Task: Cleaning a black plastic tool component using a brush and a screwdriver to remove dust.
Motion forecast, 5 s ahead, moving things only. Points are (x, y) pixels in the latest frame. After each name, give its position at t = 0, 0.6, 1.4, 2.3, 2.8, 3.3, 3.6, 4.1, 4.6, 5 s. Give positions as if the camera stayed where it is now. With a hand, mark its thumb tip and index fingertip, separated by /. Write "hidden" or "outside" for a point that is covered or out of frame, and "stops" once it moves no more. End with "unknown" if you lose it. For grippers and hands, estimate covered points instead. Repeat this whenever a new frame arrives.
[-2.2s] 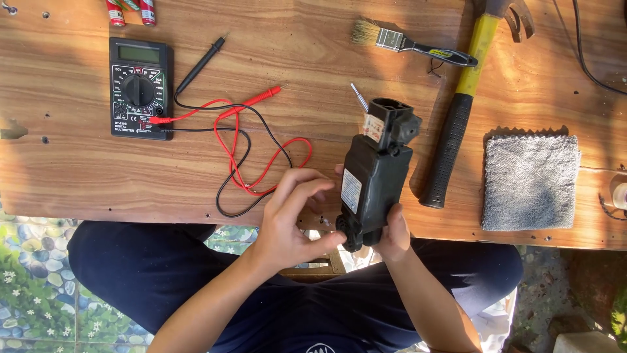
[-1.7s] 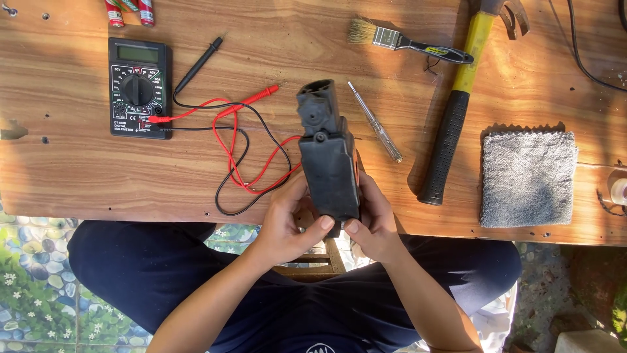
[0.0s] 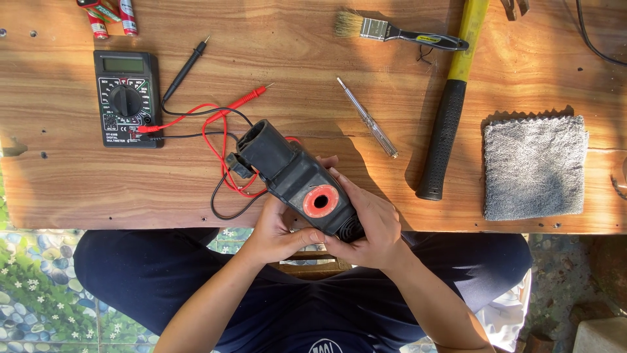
black plastic component with orange ring: (299, 183) (300, 185) (298, 179) (292, 176) (290, 176) (291, 180) (288, 176) stops
clear-handled screwdriver: (368, 119) (368, 119) (358, 150) (349, 195) (348, 196) (362, 190) (347, 198) (341, 205) (349, 198) (349, 198)
left hand: (328, 239)/(320, 163) (326, 237)/(315, 164) (324, 224)/(314, 171) (324, 217)/(304, 160) (323, 215)/(301, 157) (327, 219)/(303, 157) (325, 219)/(301, 161) (321, 215)/(297, 158) (321, 215)/(295, 155) (318, 213)/(292, 153)
right hand: (317, 231)/(341, 178) (315, 233)/(338, 180) (382, 165)/(375, 145) (352, 200)/(355, 189) (354, 199)/(354, 191) (365, 197)/(374, 189) (352, 205)/(357, 196) (347, 209)/(350, 198) stops

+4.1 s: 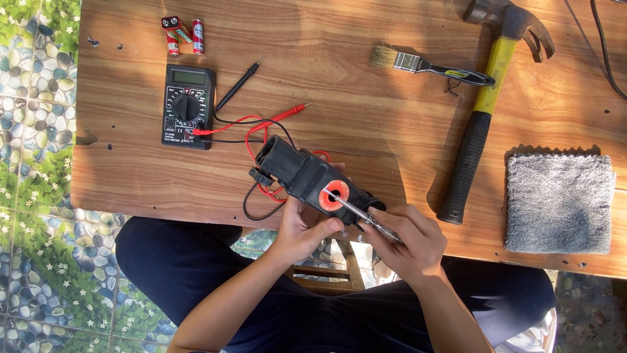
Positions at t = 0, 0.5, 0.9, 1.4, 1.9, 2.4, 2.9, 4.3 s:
black plastic component with orange ring: (315, 182) (315, 181) (316, 182) (321, 190) (313, 187) (327, 201) (397, 190) (596, 210)
clear-handled screwdriver: (363, 215) (372, 208) (372, 209) (404, 199) (429, 195) (405, 200) hidden hidden
left hand: (344, 222)/(326, 168) (344, 222)/(325, 165) (341, 220)/(323, 163) (349, 229)/(334, 174) (332, 226)/(325, 168) (337, 249)/(337, 188) (319, 267)/(355, 229) (366, 319)/(367, 303)
right hand: (368, 219)/(373, 209) (372, 218)/(377, 208) (371, 219)/(374, 210) (401, 204)/(408, 200) (434, 197)/(413, 192) (379, 237)/(382, 206) (433, 239)/(439, 209) (615, 244)/(566, 202)

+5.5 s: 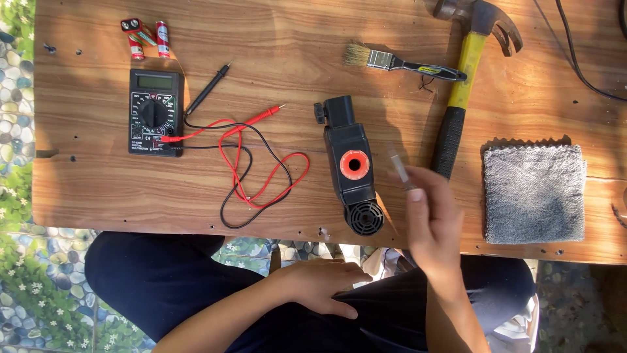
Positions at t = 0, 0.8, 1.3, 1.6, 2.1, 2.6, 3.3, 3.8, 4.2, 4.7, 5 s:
clear-handled screwdriver: (408, 179) (410, 180) (409, 212) (400, 212) (386, 217) (367, 219) (382, 207) (385, 206) (373, 226) (386, 223) (417, 228)
left hand: (353, 315)/(367, 280) (320, 215)/(330, 207) (332, 214)/(335, 194) (332, 213)/(337, 195) (333, 212)/(338, 197) (333, 214)/(335, 195) (336, 213)/(346, 188) (335, 213)/(344, 186) (333, 208)/(342, 184) (332, 207)/(342, 184) (307, 202)/(348, 188)
right hand: (423, 191)/(414, 176) (429, 196)/(434, 188) (423, 216)/(421, 207) (416, 218)/(422, 206) (380, 225)/(398, 208) (362, 216)/(370, 205) (381, 207)/(386, 199) (378, 208)/(386, 200) (373, 234)/(382, 221) (384, 224)/(390, 215) (408, 228)/(413, 217)

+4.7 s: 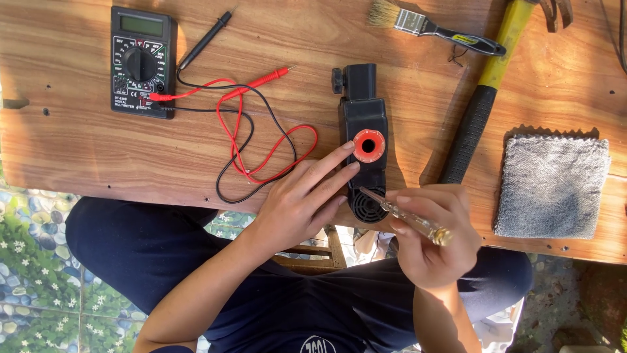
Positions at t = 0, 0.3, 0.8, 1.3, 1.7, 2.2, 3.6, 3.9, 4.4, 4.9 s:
black plastic component with orange ring: (364, 143) (363, 144) (363, 143) (359, 142) (353, 160) (357, 163) (396, 126) outside (546, 132) (379, 162)
clear-handled screwdriver: (402, 214) (436, 222) (399, 219) (413, 211) (433, 202) (438, 193) hidden hidden hidden hidden
left hand: (339, 190)/(354, 167) (313, 184)/(360, 171) (308, 165)/(366, 171) (359, 189)/(370, 173) (365, 198)/(370, 182) (379, 195)/(382, 178) (294, 187)/(304, 170) (291, 194)/(300, 173) (279, 202)/(291, 181) (305, 239)/(260, 172)
right hand: (400, 216)/(407, 206) (426, 221)/(431, 209) (393, 224)/(390, 208) (415, 216)/(417, 203) (433, 204)/(462, 177) (429, 195)/(450, 178) (422, 195)/(405, 205) outside outside (415, 236)/(391, 257)

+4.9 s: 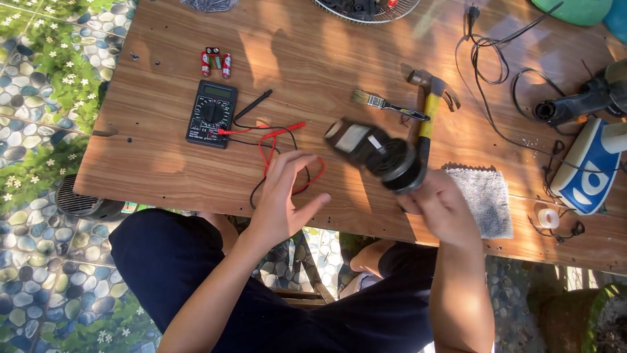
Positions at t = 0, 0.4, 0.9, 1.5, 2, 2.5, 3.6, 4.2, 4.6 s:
black plastic component with orange ring: (376, 154) (336, 186) (324, 179) (340, 181) (607, 82) (534, 162) (430, 168) (402, 138) (354, 198)
clear-handled screwdriver: hidden (340, 168) (376, 187) (457, 154) (539, 121) hidden hidden hidden (405, 199)
left hand: (336, 200)/(316, 149) (343, 210)/(328, 162) (332, 197)/(316, 159) (346, 204)/(322, 149) (337, 195)/(311, 141) (335, 193)/(311, 142) (321, 180)/(306, 142) (329, 196)/(320, 150) (364, 236)/(345, 169)
right hand: (402, 184)/(390, 205) (380, 184)/(375, 208) (392, 188)/(381, 201) (388, 188)/(387, 210) (541, 122)/(518, 136) (538, 142)/(515, 143) (490, 152)/(460, 164) (428, 178)/(424, 187) (392, 194)/(395, 199)

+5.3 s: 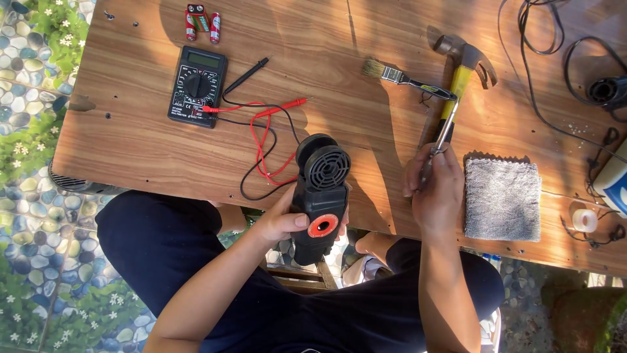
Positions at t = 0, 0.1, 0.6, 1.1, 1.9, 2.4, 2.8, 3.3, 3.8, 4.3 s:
black plastic component with orange ring: (319, 200) (325, 194) (336, 187) (335, 189) (320, 174) (339, 185) (325, 188) (313, 170) (314, 157) (318, 151)
clear-handled screwdriver: (439, 144) (428, 148) (359, 149) stops
folded gray cloth: (502, 199) (502, 199) (502, 199) (502, 199) (506, 197) (555, 176) (520, 179) stops
black-handled paintbrush: (409, 80) (409, 80) (409, 80) (409, 80) (409, 80) (409, 80) (409, 80) (402, 73) (380, 149) (398, 142)
left hand: (311, 226)/(344, 195) (323, 219)/(347, 188) (341, 196)/(340, 161) (303, 227)/(324, 162) (324, 191)/(331, 169) (324, 196)/(331, 168) (310, 195)/(308, 160) (300, 175)/(303, 145) (301, 155)/(311, 150) (319, 166)/(300, 124)
right hand: (436, 158)/(416, 161) (415, 163)/(403, 160) (380, 168)/(390, 144) (333, 240)/(337, 200) (477, 189)/(509, 172) (583, 205)/(611, 186) (525, 168)/(540, 152) (422, 99)/(428, 91) (389, 170)/(385, 162) (416, 157)/(416, 147)

